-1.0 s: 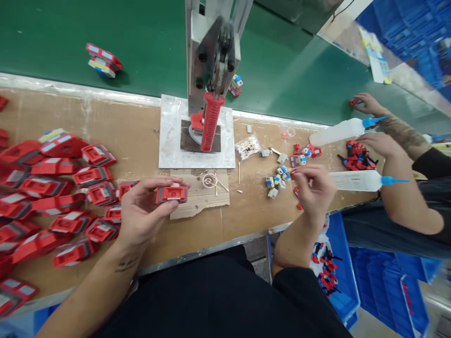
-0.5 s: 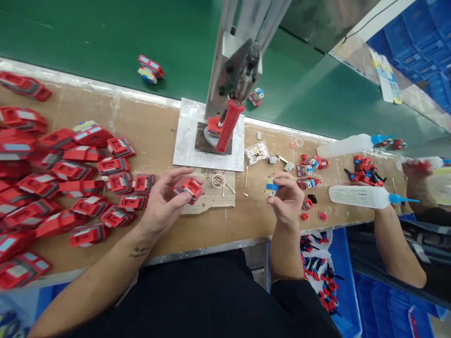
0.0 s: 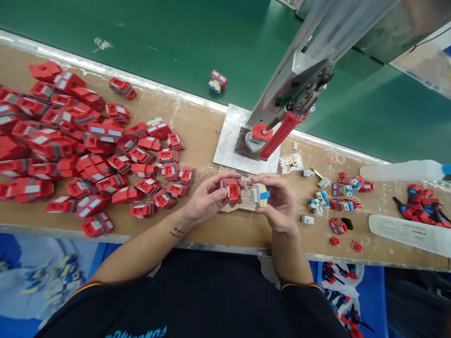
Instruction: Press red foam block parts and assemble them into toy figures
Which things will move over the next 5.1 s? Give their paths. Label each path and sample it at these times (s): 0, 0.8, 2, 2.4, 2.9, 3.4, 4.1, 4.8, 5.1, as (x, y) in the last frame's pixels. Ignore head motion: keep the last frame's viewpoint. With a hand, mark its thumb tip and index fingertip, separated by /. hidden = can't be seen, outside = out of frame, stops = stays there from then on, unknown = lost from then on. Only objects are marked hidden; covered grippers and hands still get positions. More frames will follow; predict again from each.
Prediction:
red toy body block with grey stripe: (230, 190) (230, 189) (238, 202) (250, 201) (243, 147) (248, 145) (254, 146) (241, 120) (241, 119)
small white, yellow and blue toy part: (260, 194) (248, 194) (239, 218) (248, 216) (234, 155) (241, 153) (243, 153) (239, 131) hidden
assembled red toy figure with blue and yellow head: (260, 133) (260, 133) (260, 133) (260, 133) (260, 133) (260, 133) (281, 142) (296, 109) (287, 102)
press lever with red handle: (280, 135) (280, 135) (280, 135) (280, 135) (280, 135) hidden outside stops
left hand: (229, 190)/(238, 179) (238, 203)/(235, 182) (240, 234)/(239, 194) (248, 230)/(252, 192) (227, 165)/(244, 147) (235, 159)/(249, 146) (239, 162)/(252, 145) (248, 141)/(234, 119) (252, 135)/(240, 112)
right hand: (255, 210)/(259, 183) (247, 194)/(243, 195) (243, 233)/(240, 190) (250, 230)/(244, 189) (267, 179)/(258, 156) unknown

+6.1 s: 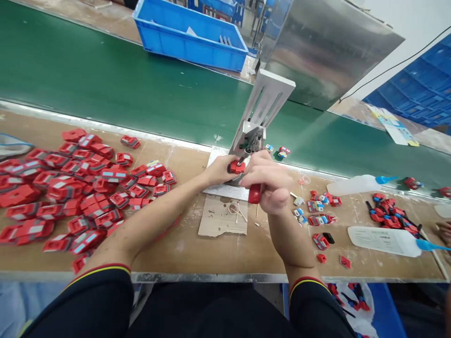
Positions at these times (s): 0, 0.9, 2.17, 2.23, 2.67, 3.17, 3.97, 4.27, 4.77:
press lever with red handle: (256, 188) (252, 176) (244, 168) stops
red toy body block with grey stripe: (168, 177) (168, 177) (168, 177) (168, 177) (168, 177) (171, 176) (218, 212) (215, 215) (212, 217)
left hand: (238, 173)/(239, 166) (237, 172)/(242, 165) (233, 174)/(239, 159) (233, 173)/(240, 160) (163, 176)/(175, 163) (170, 176)/(174, 173) (221, 219)/(217, 207) (216, 223)/(211, 211) (204, 218)/(211, 211)
right hand: (279, 196)/(236, 196) (242, 170)/(244, 167) (272, 179)/(270, 177) (271, 182)/(269, 181) (243, 218)/(244, 211) (236, 210)/(232, 212) (242, 208)/(245, 211) (238, 209)/(240, 212) (279, 207)/(279, 208)

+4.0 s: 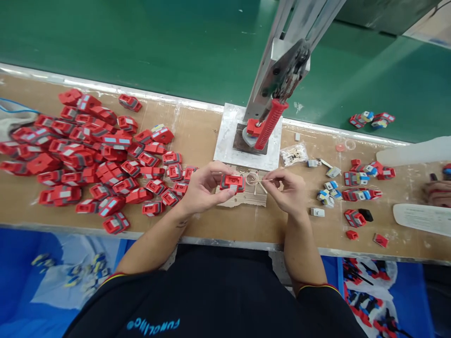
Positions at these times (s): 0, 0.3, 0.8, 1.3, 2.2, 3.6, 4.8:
red toy body block with grey stripe: (233, 183) (230, 187) (227, 189) (234, 185) (226, 184) (227, 199) (224, 203)
small scraper blade with cream handle: (325, 163) (325, 163) (325, 163) (324, 162) (247, 188) (239, 199) (236, 204)
left hand: (237, 192)/(232, 177) (230, 197)/(225, 182) (216, 190)/(224, 183) (235, 195)/(229, 176) (236, 198)/(232, 181) (238, 213)/(235, 198) (236, 219)/(233, 202)
right hand: (262, 179)/(265, 183) (257, 180)/(259, 183) (314, 179)/(311, 181) (327, 163)/(324, 163) (248, 190)/(247, 193) (237, 202)/(238, 210) (236, 208)/(236, 216)

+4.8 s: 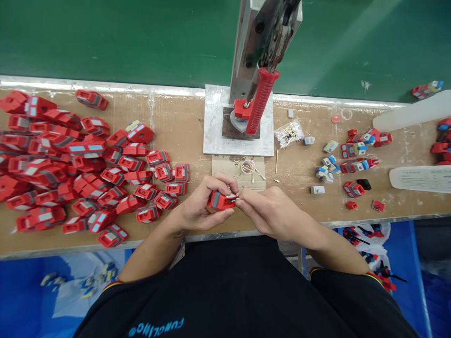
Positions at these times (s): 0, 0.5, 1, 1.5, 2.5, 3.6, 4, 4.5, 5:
red toy body block with grey stripe: (221, 201) (219, 200) (219, 202) (219, 207) (217, 206) (213, 201) stops
small scraper blade with cream handle: (235, 197) (234, 197) (234, 197) (234, 205) (232, 202) (228, 196) (224, 195) (223, 197) (228, 198)
left hand: (236, 214)/(230, 198) (235, 215)/(228, 199) (235, 216)/(228, 199) (233, 223)/(229, 208) (232, 223)/(226, 206) (233, 212)/(222, 197) (232, 212)/(218, 196) (230, 212)/(218, 198) (232, 216)/(222, 201)
right hand: (235, 203)/(237, 210) (236, 203)/(241, 211) (238, 202)/(244, 209) (240, 210)/(242, 215) (233, 206)/(241, 213) (231, 201)/(237, 216) (228, 201)/(234, 217) (225, 201)/(241, 217) (228, 204)/(235, 215)

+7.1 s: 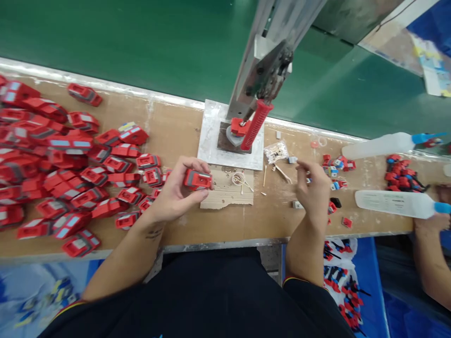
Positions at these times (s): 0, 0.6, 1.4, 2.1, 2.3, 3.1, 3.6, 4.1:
red toy body block with grey stripe: (198, 179) (206, 182) (208, 185) (206, 172) (209, 172) (225, 192) (224, 192) (221, 191)
left hand: (211, 193)/(202, 175) (216, 195)/(206, 179) (218, 201)/(204, 179) (220, 183)/(211, 165) (221, 183)/(212, 167) (237, 203)/(230, 186) (237, 202)/(231, 187) (233, 197)/(228, 185)
right hand: (296, 168)/(289, 161) (247, 188)/(244, 185) (241, 189)/(241, 185) (236, 175)/(233, 179) (239, 179)/(237, 183) (243, 188)/(249, 193) (241, 188)/(248, 194) (249, 185)/(254, 192)

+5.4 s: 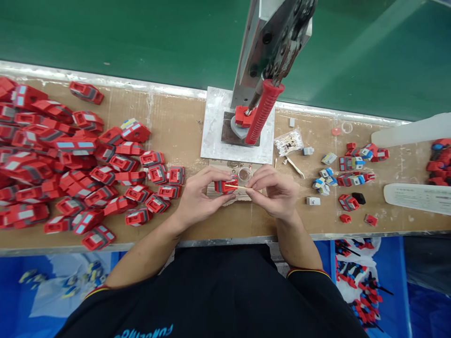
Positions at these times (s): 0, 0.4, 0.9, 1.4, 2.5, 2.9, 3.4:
cotton swab: (239, 187) (241, 190) (261, 179) (257, 175) (263, 178) (244, 187) (245, 184)
left hand: (238, 195)/(235, 182) (237, 193)/(234, 181) (233, 189)/(230, 179) (231, 186)/(231, 178) (234, 193)/(229, 179) stops
right hand: (243, 190)/(250, 195) (244, 191)/(252, 197) (262, 180)/(268, 187) (258, 177)/(261, 184) (266, 181)/(273, 186) (249, 188)/(254, 196) (248, 185)/(254, 192)

